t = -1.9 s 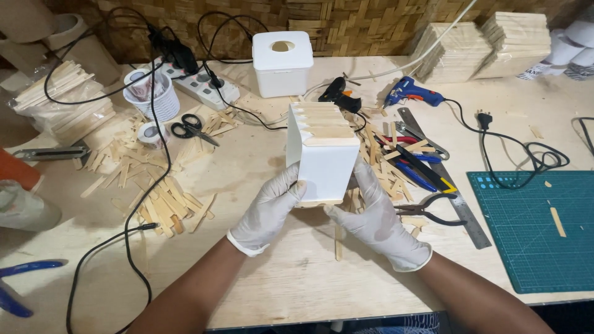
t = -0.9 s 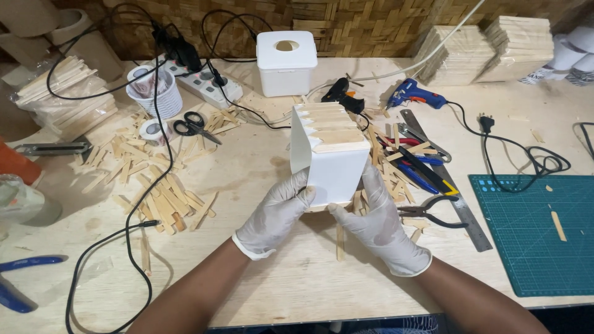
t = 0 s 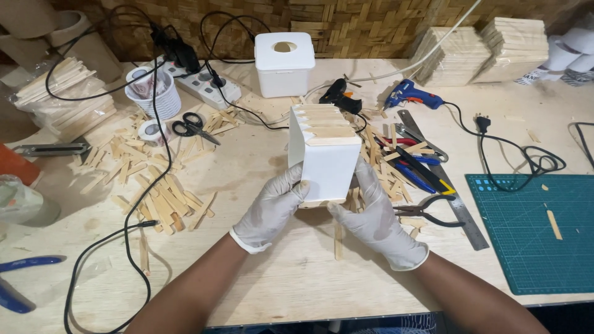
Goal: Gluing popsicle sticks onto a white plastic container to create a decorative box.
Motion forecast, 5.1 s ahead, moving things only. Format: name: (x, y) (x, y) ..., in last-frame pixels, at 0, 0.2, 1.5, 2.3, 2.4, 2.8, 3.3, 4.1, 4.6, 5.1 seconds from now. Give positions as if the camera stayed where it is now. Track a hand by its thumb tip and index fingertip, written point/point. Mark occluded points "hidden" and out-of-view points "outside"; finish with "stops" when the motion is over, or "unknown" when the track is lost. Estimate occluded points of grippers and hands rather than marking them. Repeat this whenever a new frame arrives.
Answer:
white plastic container with popsicle sticks glued on: (325, 155) (326, 156) (314, 140) (278, 137) (259, 135) (263, 159) (263, 172) stops
left hand: (312, 177)/(318, 153) (315, 179)/(322, 154) (297, 166)/(305, 152) (262, 162)/(275, 145) (258, 164)/(272, 142) (278, 196)/(282, 176) (345, 228)/(347, 201) (355, 240)/(354, 233) (352, 237)/(349, 233) (349, 235)/(347, 233)
right hand: (328, 204)/(352, 147) (322, 203)/(351, 145) (348, 182)/(347, 150) (385, 152)/(375, 138) (388, 148)/(381, 139) (376, 160)/(374, 153) (374, 164)/(375, 153) (367, 169)/(366, 159) (369, 167)/(372, 161) (393, 165)/(393, 161)

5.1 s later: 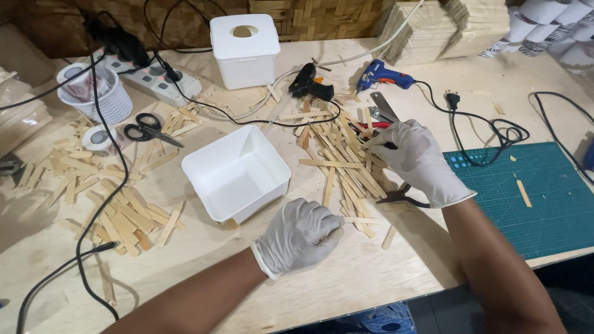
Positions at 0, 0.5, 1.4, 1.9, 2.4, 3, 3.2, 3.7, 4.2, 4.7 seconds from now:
wooden popsicle stick: hidden hidden hidden (331, 195) (329, 206) (332, 198) (327, 199) (331, 200) (333, 210) (333, 193)
left hand: (336, 231)/(334, 230) (342, 224)/(334, 227) (335, 221)/(336, 220) (324, 202)/(318, 192) (317, 201)/(320, 197) (322, 195)/(325, 193) (320, 195)/(320, 193) (326, 200)/(325, 206) (334, 208)/(336, 213) (329, 209)/(329, 214)
right hand: (373, 151)/(373, 147) (374, 157)/(370, 152) (363, 158)/(364, 151) (335, 202)/(338, 191) (334, 215)/(331, 205) (334, 209)/(337, 197) (329, 213)/(332, 202) (335, 208)/(336, 198) (331, 222)/(329, 209) (335, 200)/(336, 192)

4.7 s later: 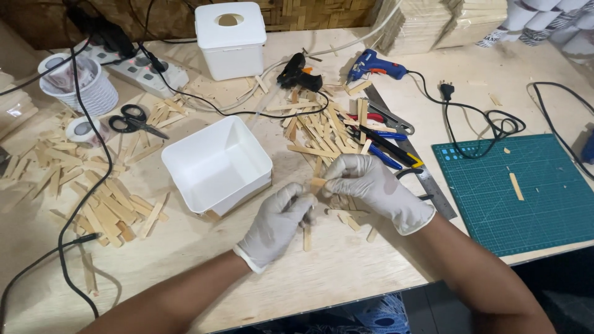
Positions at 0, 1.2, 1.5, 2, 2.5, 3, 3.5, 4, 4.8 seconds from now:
black hot glue gun: (297, 74) (297, 74) (297, 74) (289, 69) (331, 38) (340, 114) (334, 116) (338, 115) (334, 118)
wooden popsicle stick: (317, 184) (304, 182) (309, 182) (301, 181) (314, 193) (335, 215) (331, 204) (332, 202) (335, 209)
left hand: (313, 199)/(313, 205) (301, 193)/(307, 192) (305, 194)/(311, 193) (302, 188)/(306, 186) (306, 199)/(313, 196) (320, 218)/(327, 211) (324, 207)/(328, 206) (326, 206)/(326, 199) (325, 212)/(326, 206)
right hand: (319, 191)/(320, 182) (372, 139)/(373, 131) (346, 123)/(347, 109) (293, 83)/(308, 72) (333, 64)/(345, 37) (351, 134)/(354, 104) (340, 139)/(346, 108) stops

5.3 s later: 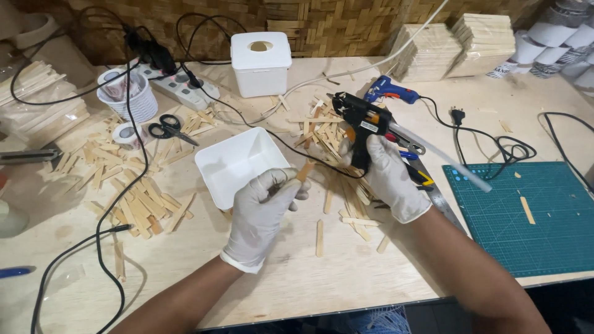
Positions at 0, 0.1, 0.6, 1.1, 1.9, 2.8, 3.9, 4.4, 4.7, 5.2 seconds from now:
black hot glue gun: (362, 121) (361, 121) (350, 139) (333, 158) (330, 158) (329, 159) (330, 163) (336, 139) (347, 99) (323, 103)
wooden popsicle stick: (303, 173) (300, 166) (278, 143) (284, 152) (283, 160) (283, 163) (283, 164) (278, 148) (267, 141) (278, 157)
left hand: (301, 184)/(302, 176) (295, 181)/(294, 171) (264, 161)/(263, 147) (276, 165)/(272, 163) (277, 169)/(277, 168) (279, 169)/(279, 168) (276, 171)/(278, 168) (269, 166)/(264, 160) (261, 160)/(252, 154) (268, 175)/(265, 178)
right hand: (368, 129)/(351, 140) (374, 130)/(357, 143) (366, 145)/(355, 164) (345, 166)/(347, 189) (341, 161)/(339, 181) (336, 164)/(334, 180) (337, 175)/(338, 177) (342, 153)/(338, 169) (354, 124)/(352, 102) (323, 117)/(338, 100)

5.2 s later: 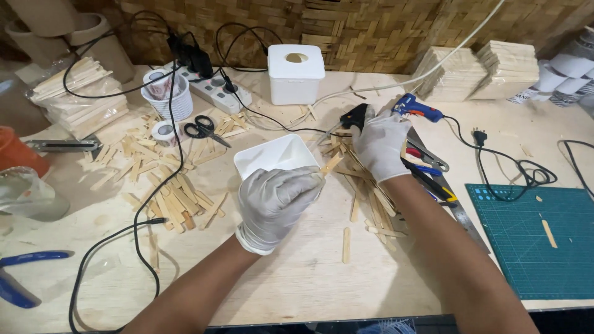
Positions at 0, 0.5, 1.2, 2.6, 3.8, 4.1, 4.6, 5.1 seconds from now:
white plastic container with popsicle sticks glued on: (277, 167) (277, 167) (277, 167) (321, 169) (322, 171) stops
wooden popsicle stick: (331, 164) (342, 168) (383, 140) (322, 194) (323, 198) (322, 198) stops
left hand: (320, 181)/(317, 183) (336, 186)/(332, 180) (314, 171)/(308, 167) (311, 176)/(316, 193) (315, 191)/(321, 189) (313, 194)/(321, 184) (314, 194)/(322, 185) (312, 188)/(318, 185)
right hand: (353, 130)/(369, 115) (331, 173)/(328, 163) (376, 145)/(373, 141) (331, 199)/(332, 192) (328, 200)/(325, 193) (328, 199)/(326, 194) (334, 194)/(326, 194) (336, 198)/(330, 199)

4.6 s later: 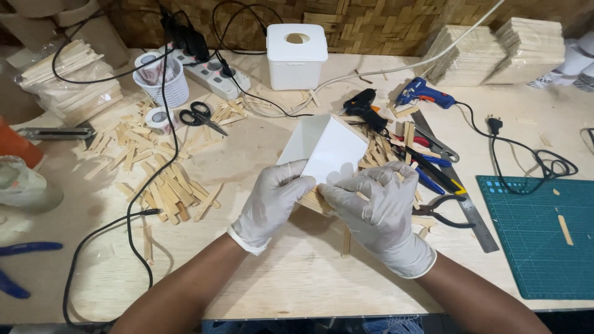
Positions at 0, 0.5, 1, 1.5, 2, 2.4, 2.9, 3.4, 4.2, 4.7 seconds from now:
white plastic container with popsicle sticks glued on: (323, 160) (323, 160) (323, 160) (326, 159) (327, 159) (293, 142) (276, 159) (275, 164) stops
wooden popsicle stick: (316, 190) (314, 189) (313, 188) (318, 187) (314, 186) (302, 179) hidden hidden hidden hidden
left hand: (311, 184)/(320, 174) (309, 178)/(316, 174) (311, 177)/(316, 182) (314, 170)/(324, 163) (317, 167)/(328, 157) (293, 162)/(300, 141) (291, 198)/(291, 178) (339, 216)/(354, 201) (348, 223)/(351, 209) (185, 210)/(173, 198)
right hand: (330, 185)/(321, 186) (332, 190)/(326, 190) (332, 188)/(326, 191) (333, 186)/(332, 187) (328, 189)/(322, 186) (402, 138)/(393, 133) (440, 116)/(436, 102) (396, 166)/(390, 161) (358, 176)/(353, 167) (252, 251)/(249, 231)

